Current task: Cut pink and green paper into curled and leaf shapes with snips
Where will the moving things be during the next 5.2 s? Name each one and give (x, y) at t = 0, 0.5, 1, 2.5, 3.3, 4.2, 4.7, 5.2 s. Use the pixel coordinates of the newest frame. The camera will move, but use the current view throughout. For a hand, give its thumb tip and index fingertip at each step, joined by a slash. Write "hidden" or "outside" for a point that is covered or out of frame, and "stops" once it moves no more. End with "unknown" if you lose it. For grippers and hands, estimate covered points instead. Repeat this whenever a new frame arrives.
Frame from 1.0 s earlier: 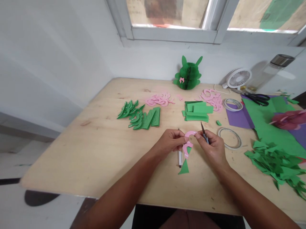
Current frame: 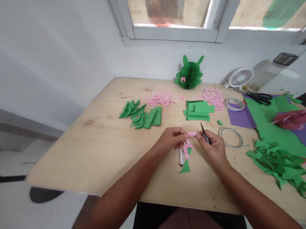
pink curled paper cutout: (187, 141) (188, 142) (191, 141) (181, 134) (181, 135) stops
small dark snips: (204, 134) (206, 133) (208, 132) (192, 143) (193, 145) (191, 144) stops
left hand: (191, 136)/(189, 141) (191, 138)/(189, 141) (193, 143)/(190, 145) (182, 135)/(180, 137) (183, 136)/(180, 138) (182, 138)/(181, 140) stops
right hand: (196, 135)/(197, 141) (196, 135)/(197, 140) (199, 133)/(199, 138) (192, 140)/(190, 152) (191, 140)/(191, 154) (190, 142)/(191, 153) stops

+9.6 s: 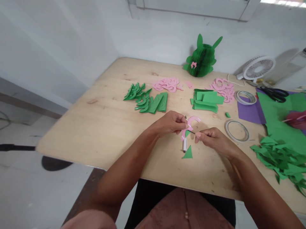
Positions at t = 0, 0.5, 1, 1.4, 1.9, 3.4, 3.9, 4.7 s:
pink curled paper cutout: (189, 127) (189, 128) (189, 128) (189, 125) (188, 121) (192, 118) (188, 112) (189, 113)
small dark snips: (195, 134) (195, 134) (195, 135) (195, 134) (198, 129) (206, 121) (195, 127) (196, 127)
left hand: (189, 129)/(187, 130) (189, 130)/(187, 131) (189, 129)/(188, 131) (188, 127)/(187, 129) (190, 123)/(185, 125) (195, 120)/(190, 123) (189, 114)/(186, 118) (191, 114)/(188, 119)
right hand: (196, 134)/(196, 145) (195, 135)/(196, 145) (195, 135)/(197, 146) (196, 134)/(195, 145) (199, 130)/(197, 140) (202, 124)/(198, 129) (195, 128)/(192, 138) (195, 127)/(192, 137)

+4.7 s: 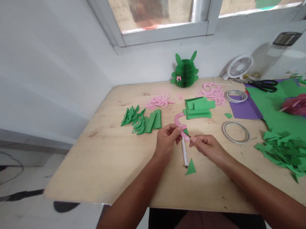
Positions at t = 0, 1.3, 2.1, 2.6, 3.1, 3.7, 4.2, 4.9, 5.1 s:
small dark snips: (191, 138) (192, 137) (192, 138) (191, 137) (192, 137) (192, 137) (192, 137) (193, 134) (199, 130)
right hand: (190, 139)/(191, 149) (190, 138)/(190, 148) (190, 137)/(190, 147) (190, 138)/(190, 147) (189, 137)/(190, 147) (190, 138)/(191, 147) (190, 138)/(191, 147) (193, 135)/(192, 145) (195, 134)/(193, 137)

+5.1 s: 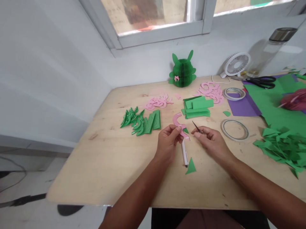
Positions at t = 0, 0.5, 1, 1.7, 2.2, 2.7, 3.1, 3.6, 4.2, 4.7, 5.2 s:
pink curled paper cutout: (180, 126) (185, 130) (185, 130) (186, 131) (183, 134) (184, 136) (184, 137) stops
small dark snips: (198, 129) (201, 132) (200, 132) (198, 131) (194, 140) (193, 141) (193, 142) stops
left hand: (183, 128)/(180, 132) (188, 131)/(186, 135) (188, 131)/(185, 135) (188, 132)/(185, 137) (185, 135)/(182, 139) (185, 137)/(182, 140) (186, 138)/(184, 141) stops
right hand: (193, 133)/(192, 136) (192, 136)/(193, 140) (191, 137)/(193, 141) (193, 134)/(191, 138) (195, 141)/(197, 151) (194, 143)/(200, 152) (193, 144)/(200, 153) (193, 144)/(201, 153) (191, 144)/(202, 153) (191, 144)/(203, 153) (191, 144)/(197, 155)

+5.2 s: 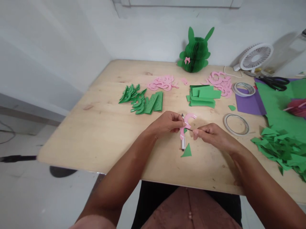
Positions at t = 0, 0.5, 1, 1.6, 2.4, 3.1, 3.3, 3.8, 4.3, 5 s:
pink curled paper cutout: (186, 125) (186, 126) (186, 126) (184, 118) (192, 121) (189, 125) (190, 124) (191, 123) (192, 124) (182, 112)
small dark snips: (192, 130) (192, 131) (192, 131) (195, 128) (205, 119) (202, 124) (203, 123) (205, 122) (204, 121) (199, 118)
left hand: (187, 126)/(184, 128) (187, 126)/(184, 129) (188, 127)/(184, 129) (187, 119)/(181, 123) (195, 120)/(190, 126) (191, 117)/(188, 119) (191, 116)/(188, 119) (190, 117)/(188, 120) (196, 126)/(192, 128) (188, 114)/(185, 118)
right hand: (193, 131)/(195, 143) (192, 132)/(196, 143) (191, 133)/(197, 143) (195, 130)/(196, 140) (194, 123)/(195, 126) (193, 127)/(195, 133) (194, 126)/(196, 132) (195, 125)/(197, 130) (196, 124)/(197, 130) (201, 119)/(195, 129)

